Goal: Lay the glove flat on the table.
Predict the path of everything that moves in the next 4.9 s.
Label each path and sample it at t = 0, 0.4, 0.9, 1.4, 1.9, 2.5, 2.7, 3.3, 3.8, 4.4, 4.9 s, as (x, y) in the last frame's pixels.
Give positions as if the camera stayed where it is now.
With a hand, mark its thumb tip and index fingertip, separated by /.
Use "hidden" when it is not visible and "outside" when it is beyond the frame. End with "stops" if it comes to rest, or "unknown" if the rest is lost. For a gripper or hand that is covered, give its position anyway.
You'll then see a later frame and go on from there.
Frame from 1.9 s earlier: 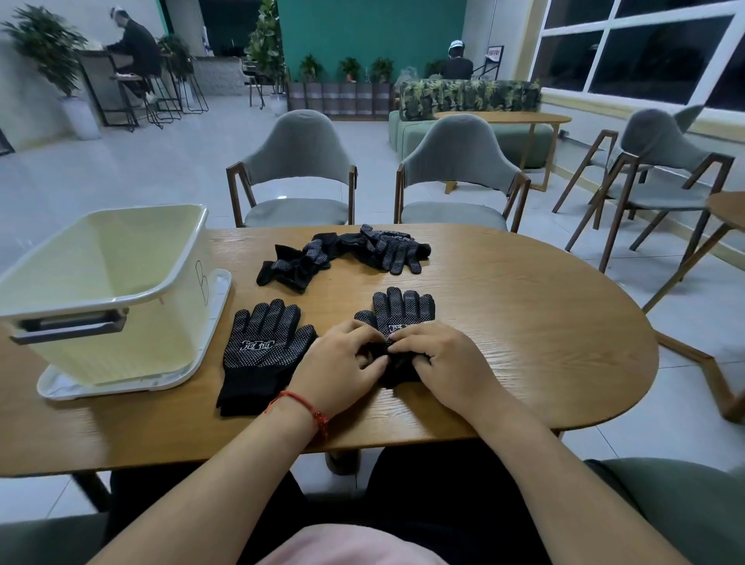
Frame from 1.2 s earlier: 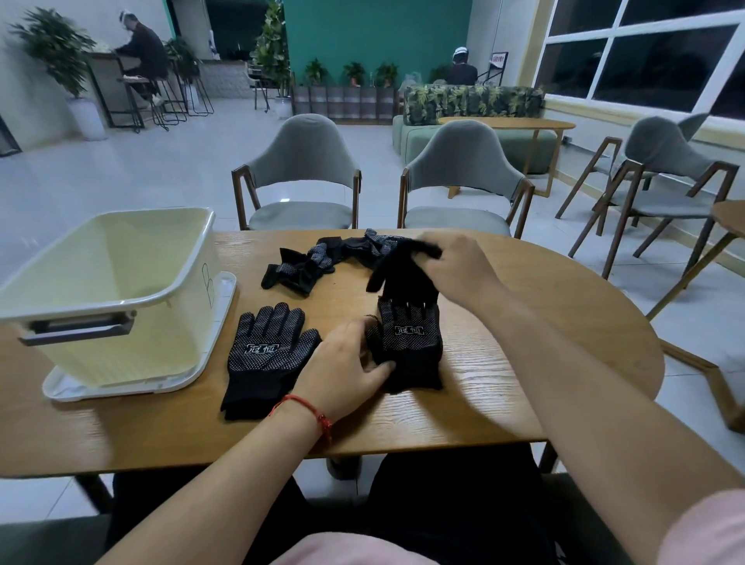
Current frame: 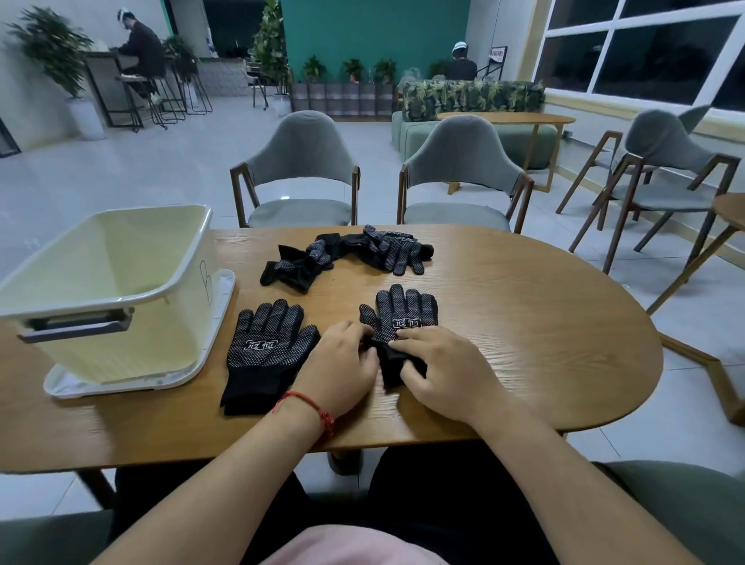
black dotted work glove: (402, 326) (365, 333) (365, 333) (365, 333) (365, 333) (365, 333) (365, 333) (365, 333) (365, 333) (365, 333) hidden
black dotted work glove: (293, 269) (293, 269) (282, 270) (272, 271) (290, 281) (272, 301) (285, 287) (343, 234) (383, 249) (401, 280) (406, 312)
left hand: (373, 349)/(372, 332) (324, 323)/(325, 320) (271, 337)/(277, 323) (268, 335)/(275, 322) (268, 336)/(275, 322) (267, 336)/(273, 323) (268, 338)/(275, 323) (317, 235)/(367, 274) (359, 219)/(400, 235) (381, 235)/(412, 245) (379, 248)/(417, 280)
right hand: (406, 364)/(392, 345) (384, 317)/(405, 335) (311, 285)/(298, 273) (283, 246)/(283, 251) (325, 265)/(320, 262) (289, 290)/(264, 290) (294, 274)/(275, 263) (356, 208)/(341, 200) (395, 270)/(394, 261) (422, 313)/(410, 309) (424, 330)/(411, 328)

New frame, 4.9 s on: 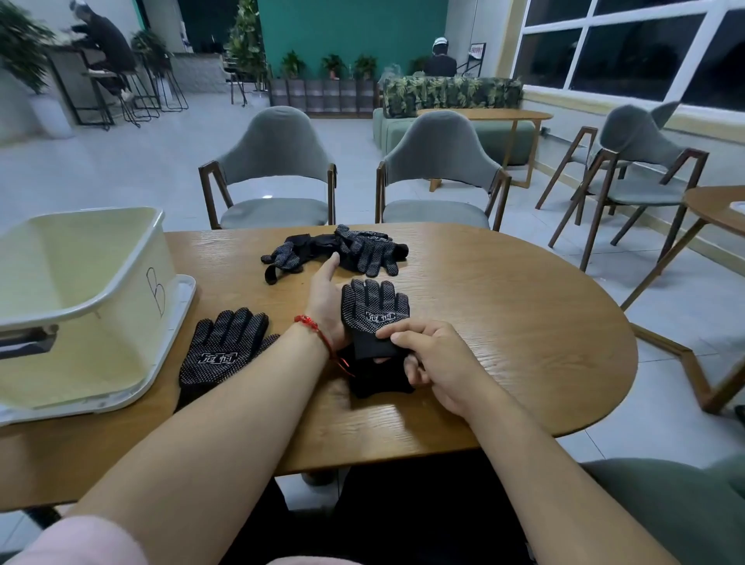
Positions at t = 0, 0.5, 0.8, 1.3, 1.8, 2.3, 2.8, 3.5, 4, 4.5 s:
black dotted work glove: (375, 318) (372, 325) (370, 327) (371, 329) (372, 332) (372, 334) (363, 350) (357, 344) stops
black dotted work glove: (293, 253) (293, 253) (293, 253) (293, 253) (293, 253) (293, 253) (293, 253) (298, 250) (307, 255) (320, 287)
left hand: (346, 250)/(389, 282) (334, 246)/(345, 255) (316, 301)/(340, 290) (334, 342)/(348, 336) (336, 346)/(341, 341) (332, 345)/(343, 339) (312, 336)/(328, 330) (282, 274)/(284, 259) (286, 244)/(279, 242) (314, 273)/(315, 264)
right hand: (394, 336)/(379, 335) (396, 338)/(380, 338) (394, 338)/(380, 340) (391, 340)/(380, 339) (396, 345)/(381, 344) (411, 323)/(401, 327) (340, 313)/(341, 292) (335, 314)/(352, 289) (335, 314)/(349, 292) (342, 302)/(346, 288)

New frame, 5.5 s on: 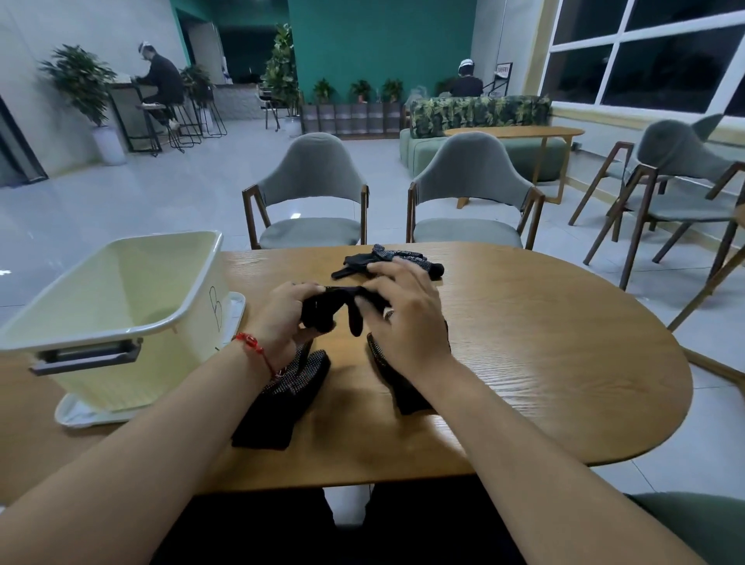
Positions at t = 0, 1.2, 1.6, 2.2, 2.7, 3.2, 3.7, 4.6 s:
black dotted work glove: (340, 304) (286, 270) (278, 319) (278, 363) (279, 370) stops
left hand: (324, 294)/(325, 291) (297, 381)/(303, 354) (296, 378)/(302, 352) (247, 404)/(247, 367) (241, 396)/(253, 374) (231, 404)/(250, 378) (236, 398)/(246, 385) (235, 416)/(262, 398)
right hand: (361, 297)/(364, 289) (285, 240)/(269, 238) (275, 291)/(259, 286) (282, 393)/(267, 385) (288, 393)/(271, 387) (284, 396)/(266, 388) (283, 388)/(270, 388) (302, 378)/(297, 371)

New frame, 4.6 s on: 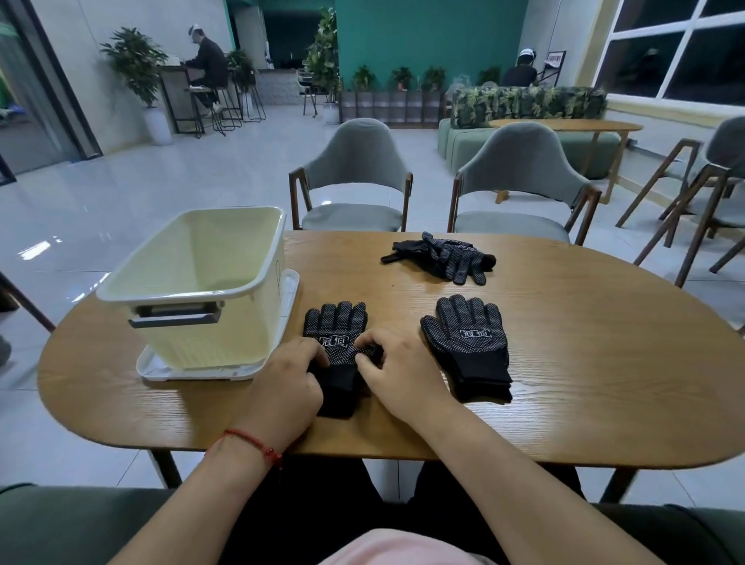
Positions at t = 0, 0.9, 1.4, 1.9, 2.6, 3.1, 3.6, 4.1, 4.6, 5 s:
black dotted work glove: (463, 261) (465, 260) (417, 252) (392, 294) (391, 286) (398, 300) (431, 260) (468, 253) (465, 301) (468, 329)
left hand: (299, 383)/(324, 369) (388, 327)/(366, 299) (384, 327)/(365, 300) (384, 326)/(365, 303) (386, 328)/(367, 303) (387, 328)/(366, 303) (390, 321)/(375, 310) (436, 358)/(441, 342) stops
right hand: (361, 354)/(357, 347) (468, 282)/(473, 262) (439, 256)/(422, 230) (440, 286)/(415, 273) (449, 264)/(419, 261) (443, 304)/(429, 301) (446, 233)/(443, 223) (477, 211)/(465, 207) (476, 280)/(461, 273) (479, 356)/(462, 339)

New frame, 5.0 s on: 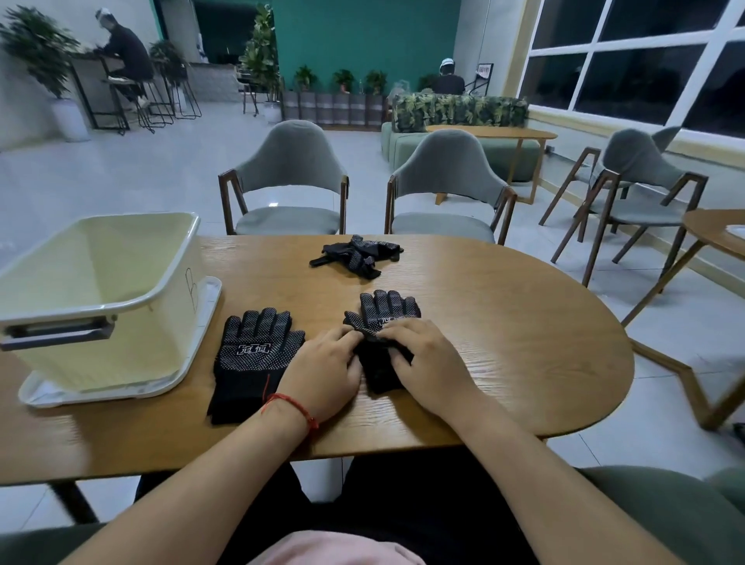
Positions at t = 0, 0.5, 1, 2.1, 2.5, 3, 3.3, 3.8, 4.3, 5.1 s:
black dotted work glove: (385, 326) (386, 327) (387, 329) (385, 333) stops
black dotted work glove: (370, 252) (370, 252) (370, 252) (370, 252) (370, 252) (370, 252) (370, 252) (366, 251) (373, 219) (381, 236)
left hand: (355, 358)/(359, 338) (354, 358)/(353, 336) (355, 355)/(357, 330) (351, 365)/(371, 351) (353, 365)/(371, 350) (357, 360)/(370, 351) (294, 327)/(302, 325) (285, 333)/(291, 331) stops
right hand: (396, 351)/(380, 337) (397, 351)/(379, 340) (396, 354)/(379, 339) (367, 326)/(372, 305) (365, 325)/(368, 308) (363, 325)/(371, 310) (369, 269)/(365, 264) (353, 258)/(358, 255) (390, 192)/(382, 180) (390, 204)/(378, 196)

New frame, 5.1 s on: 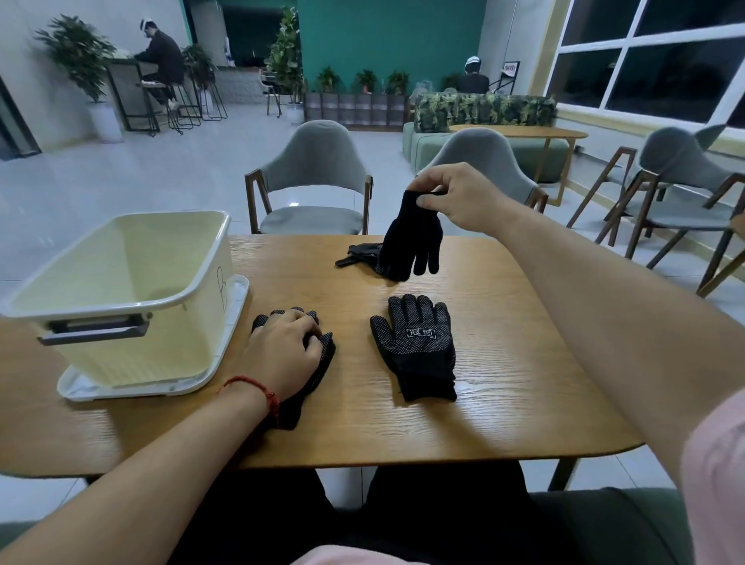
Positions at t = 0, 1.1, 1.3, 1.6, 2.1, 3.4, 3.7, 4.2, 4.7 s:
black dotted work glove: (412, 237) (411, 329) (412, 329) (415, 330) (415, 332) (411, 345) stops
right hand: (422, 203)/(409, 195) (416, 363)/(404, 355) (416, 360)/(406, 353) (423, 357)/(412, 352) (419, 363)/(409, 359) (380, 309)/(396, 304) (366, 268)/(366, 253) (371, 263)/(370, 264) (372, 271)/(366, 262)

